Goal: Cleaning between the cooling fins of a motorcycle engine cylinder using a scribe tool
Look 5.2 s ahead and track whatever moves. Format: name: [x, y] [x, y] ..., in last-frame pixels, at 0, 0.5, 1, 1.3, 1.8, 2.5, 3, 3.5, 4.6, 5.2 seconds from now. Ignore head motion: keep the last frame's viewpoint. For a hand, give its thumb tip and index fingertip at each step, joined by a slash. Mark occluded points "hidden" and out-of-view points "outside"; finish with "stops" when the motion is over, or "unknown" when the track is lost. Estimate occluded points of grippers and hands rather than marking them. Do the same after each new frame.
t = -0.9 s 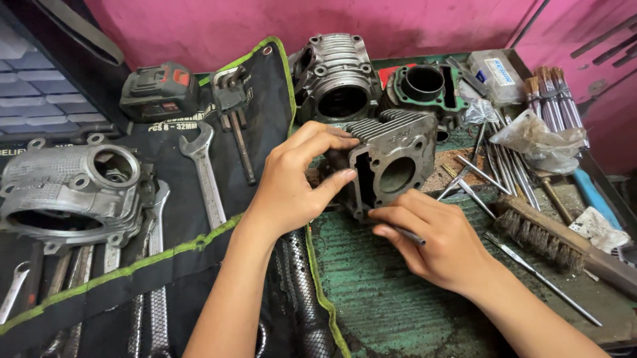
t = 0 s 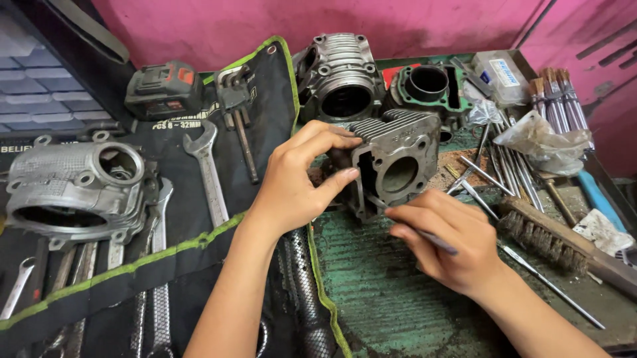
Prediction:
thin metal scribe tool: [414, 229] [417, 242] [416, 235] [434, 230] [428, 227] [426, 235] [411, 220] [436, 220] [411, 218] [449, 229]
right hand: [393, 227]/[390, 214] [402, 238]/[408, 241] [393, 233]/[391, 221] [415, 231]/[408, 213] [412, 228]/[414, 221] [406, 234]/[399, 230] [390, 231]/[390, 215] [419, 216]/[408, 212] [395, 222]/[389, 208] [428, 225]/[411, 222]

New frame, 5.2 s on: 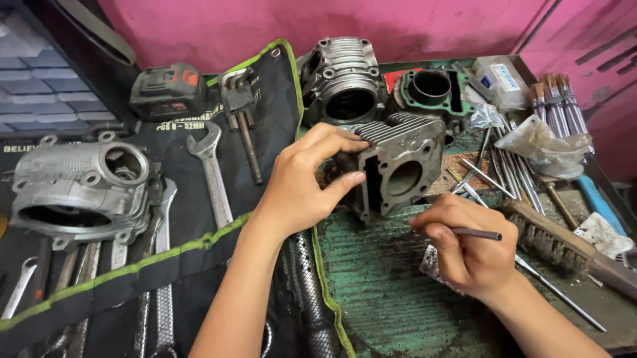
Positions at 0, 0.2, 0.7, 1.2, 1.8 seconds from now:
dark gray finned engine cylinder: [394, 162] [393, 162] [392, 162] [383, 157] [396, 163]
thin metal scribe tool: [454, 231] [430, 230] [447, 231] [432, 220] [442, 221]
left hand: [363, 174]/[365, 151] [363, 175]/[364, 151] [361, 172]/[360, 150] [350, 162]/[344, 131] [383, 184]/[351, 125]
right hand: [433, 227]/[416, 224] [412, 230]/[400, 219] [426, 228]/[411, 223] [420, 221]/[400, 216] [424, 221]/[410, 211]

